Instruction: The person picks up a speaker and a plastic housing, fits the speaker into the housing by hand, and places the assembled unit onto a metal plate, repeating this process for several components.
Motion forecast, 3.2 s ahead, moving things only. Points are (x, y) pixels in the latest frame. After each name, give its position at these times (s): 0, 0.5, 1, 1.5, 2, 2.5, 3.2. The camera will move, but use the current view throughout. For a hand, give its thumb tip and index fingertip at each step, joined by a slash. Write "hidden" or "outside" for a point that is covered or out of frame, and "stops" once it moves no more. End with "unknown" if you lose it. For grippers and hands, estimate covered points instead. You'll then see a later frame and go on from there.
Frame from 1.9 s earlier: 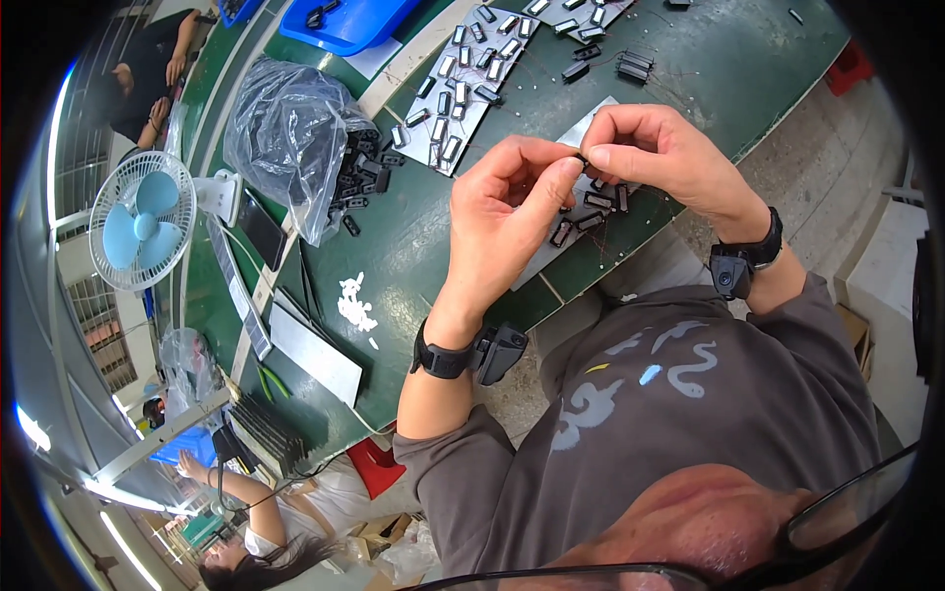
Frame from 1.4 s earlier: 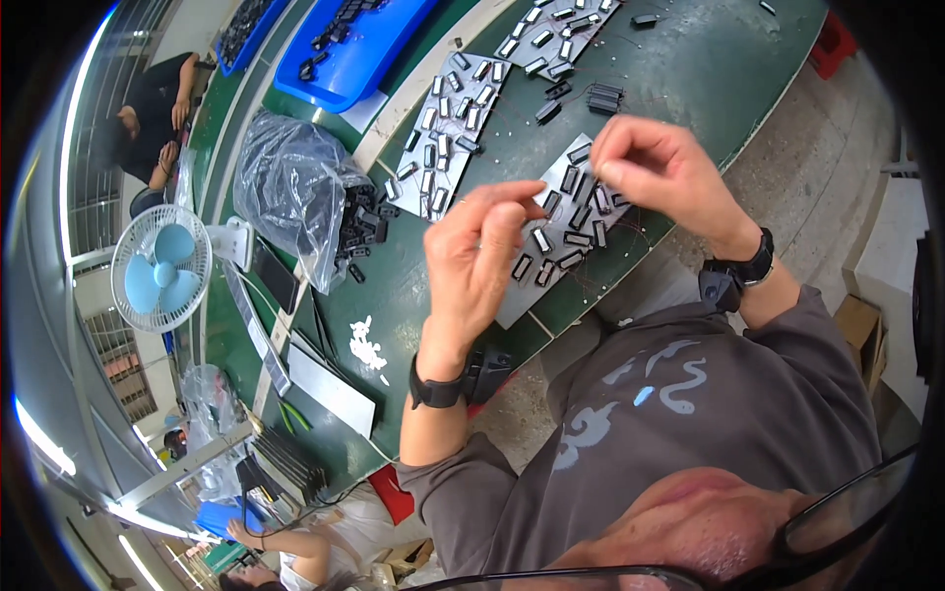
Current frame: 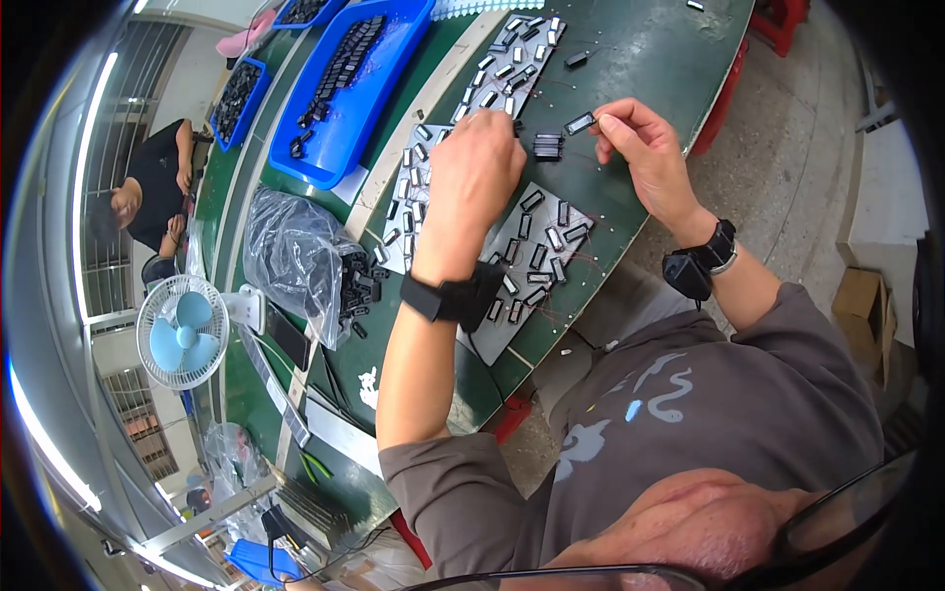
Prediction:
small rectangular speaker with wires: (580, 123) (507, 210) (481, 239) (491, 245) hidden hidden hidden
black plastic housing: (518, 127) (495, 236) (451, 258) (480, 253) (484, 252) (493, 257) (557, 315)
left hand: (517, 146)/(507, 141) (501, 258)/(488, 224) (460, 266)/(438, 244) (491, 262)/(474, 239) (492, 265)/(476, 241) (494, 267)/(480, 248) (562, 328)/(538, 328)
right hand: (606, 121)/(593, 123) (537, 192)/(516, 201) (507, 228)/(498, 233) (505, 240)/(500, 242) (503, 244)/(502, 248) (506, 258)/(492, 235) (574, 324)/(580, 298)

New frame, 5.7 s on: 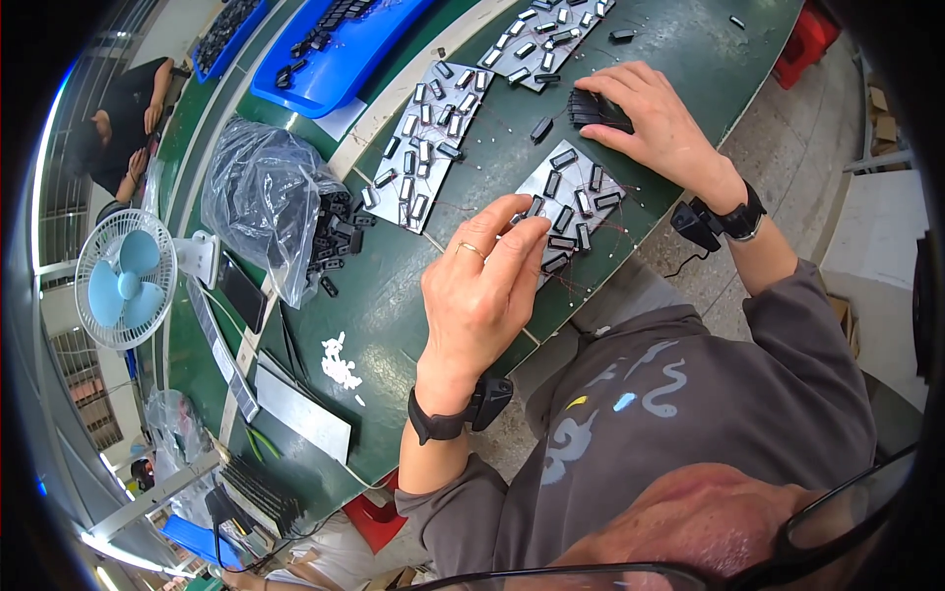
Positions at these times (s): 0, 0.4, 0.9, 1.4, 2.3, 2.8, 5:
row of black assembled speaker units: (592, 111) (601, 116) (602, 123) (611, 122) (623, 127) (631, 112) (680, 161)
right hand: (596, 127)/(589, 86) (611, 133)/(588, 75) (628, 138)/(596, 73) (619, 139)/(580, 81) (629, 144)/(585, 73) (634, 129)/(602, 51) (708, 188)/(663, 156)

